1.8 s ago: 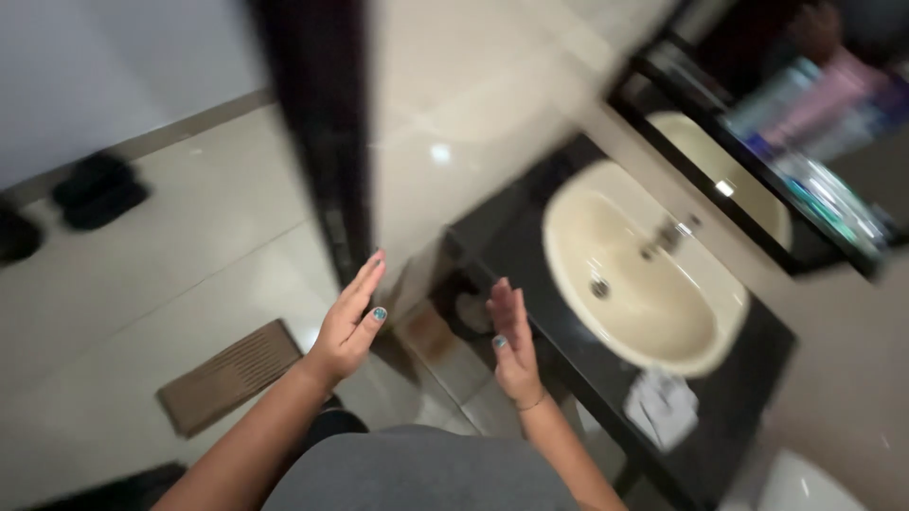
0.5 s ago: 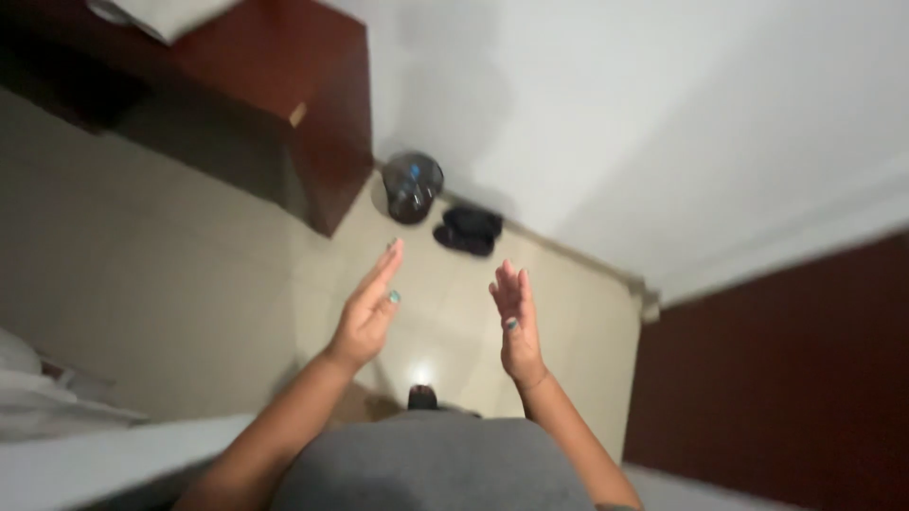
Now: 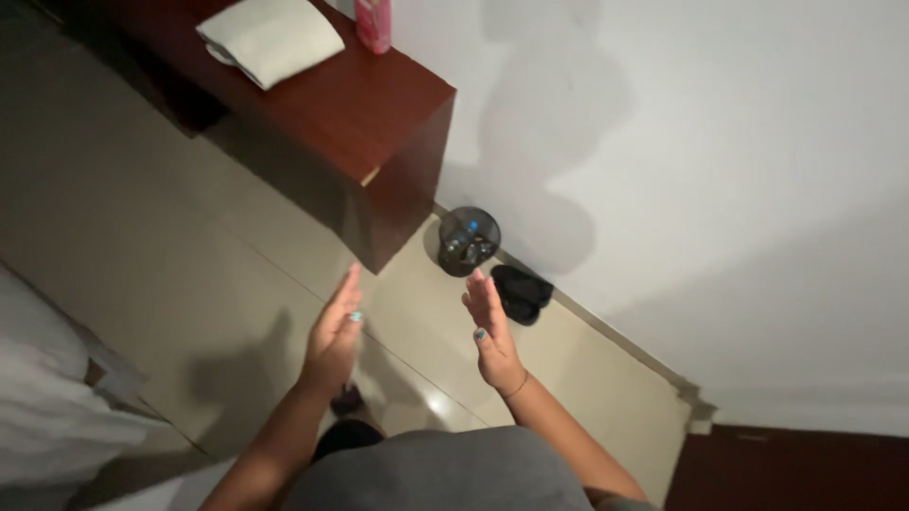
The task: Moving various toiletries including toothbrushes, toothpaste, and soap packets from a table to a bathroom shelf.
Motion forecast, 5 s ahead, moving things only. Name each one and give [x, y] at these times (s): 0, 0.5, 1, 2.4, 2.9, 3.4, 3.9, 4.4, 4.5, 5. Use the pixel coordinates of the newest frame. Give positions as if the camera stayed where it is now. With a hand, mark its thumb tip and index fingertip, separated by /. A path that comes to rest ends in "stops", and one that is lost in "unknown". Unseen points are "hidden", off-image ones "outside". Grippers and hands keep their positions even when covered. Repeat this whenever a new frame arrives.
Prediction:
strawberry soap pump bottle: [374, 20] [374, 20] [374, 20] [391, 29] [366, 207] [374, 388] outside outside outside outside
left hand: [357, 319]/[356, 274] [216, 195]/[217, 158] [197, 72]/[204, 48] [380, 23]/outside [359, 165]/[411, 169] [350, 313]/[403, 351] [476, 490]/outside outside outside outside
right hand: [481, 330]/[489, 276] [349, 182]/[373, 143] [347, 102]/[379, 85] [317, 90]/[363, 116] [338, 200]/[385, 227] [339, 353]/[375, 411] outside outside outside outside

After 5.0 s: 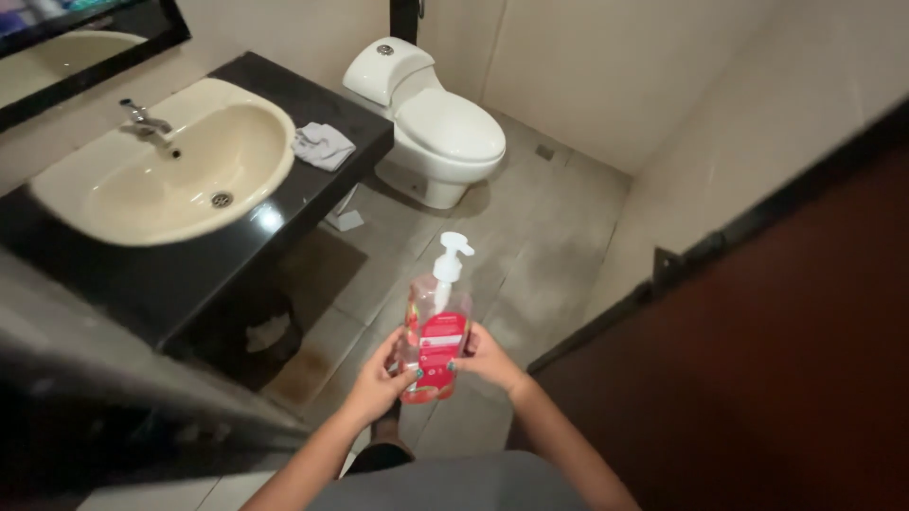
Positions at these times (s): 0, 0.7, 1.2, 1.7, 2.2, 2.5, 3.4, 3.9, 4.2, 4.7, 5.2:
strawberry soap pump bottle: [435, 335] [499, 177] [560, 115] [561, 50] [595, 21] [591, 15] outside outside outside outside outside
left hand: [416, 373]/[402, 329] [474, 212]/[480, 186] [534, 152]/[532, 133] [547, 81]/[536, 68] [573, 55]/[574, 31] [572, 46]/[571, 23] outside outside outside outside outside
right hand: [448, 363]/[446, 324] [505, 221]/[510, 206] [564, 150]/[562, 140] [565, 77]/[561, 72] [594, 55]/[594, 46] [591, 51]/[592, 43] outside outside outside outside outside

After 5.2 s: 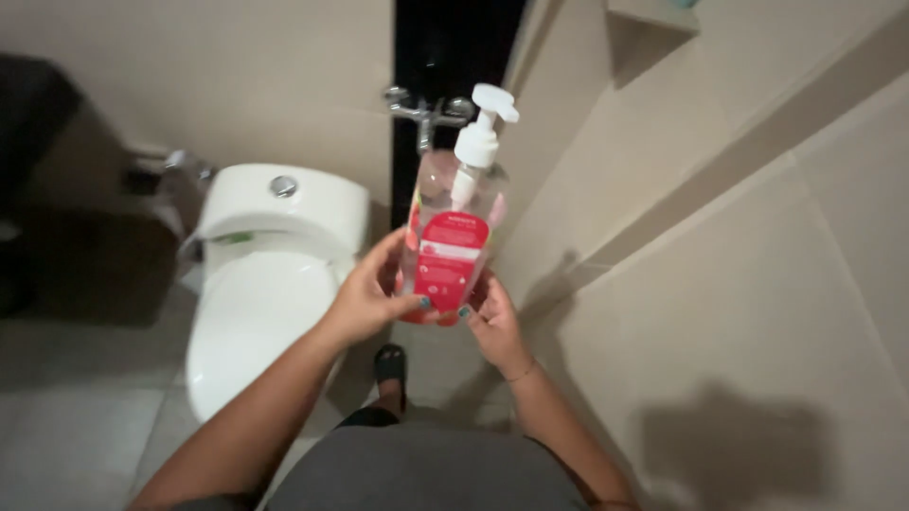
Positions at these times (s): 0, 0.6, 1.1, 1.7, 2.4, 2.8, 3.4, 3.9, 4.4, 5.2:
strawberry soap pump bottle: [452, 234] [132, 391] outside outside outside outside outside outside outside outside
left hand: [421, 298]/[411, 229] [160, 453]/[174, 369] outside outside outside outside outside outside outside outside
right hand: [469, 308]/[480, 261] [237, 429]/[242, 343] outside outside outside outside outside outside outside outside

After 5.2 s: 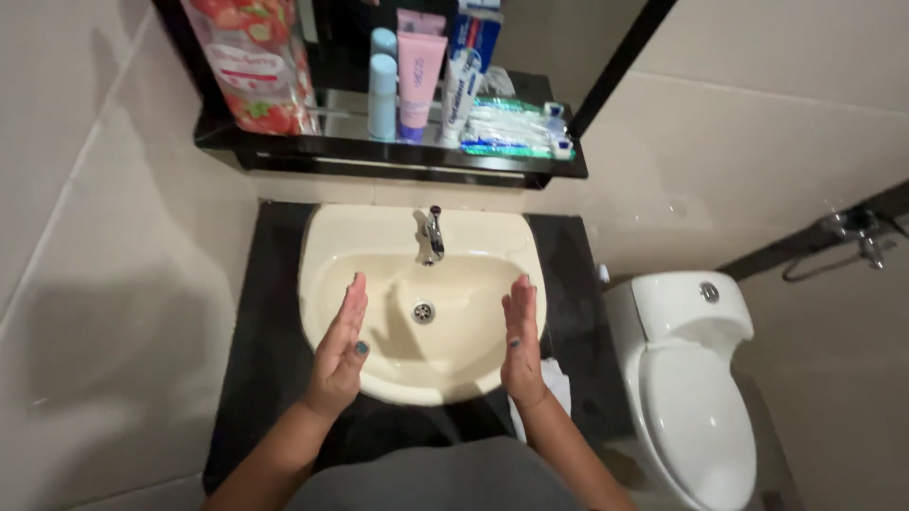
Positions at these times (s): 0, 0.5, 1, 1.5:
left hand: [362, 347]/[355, 286] [354, 357]/[342, 300] [336, 405]/[307, 354] outside
right hand: [515, 338]/[531, 285] [497, 331]/[503, 277] [453, 342]/[443, 284] [357, 435]/[324, 370]

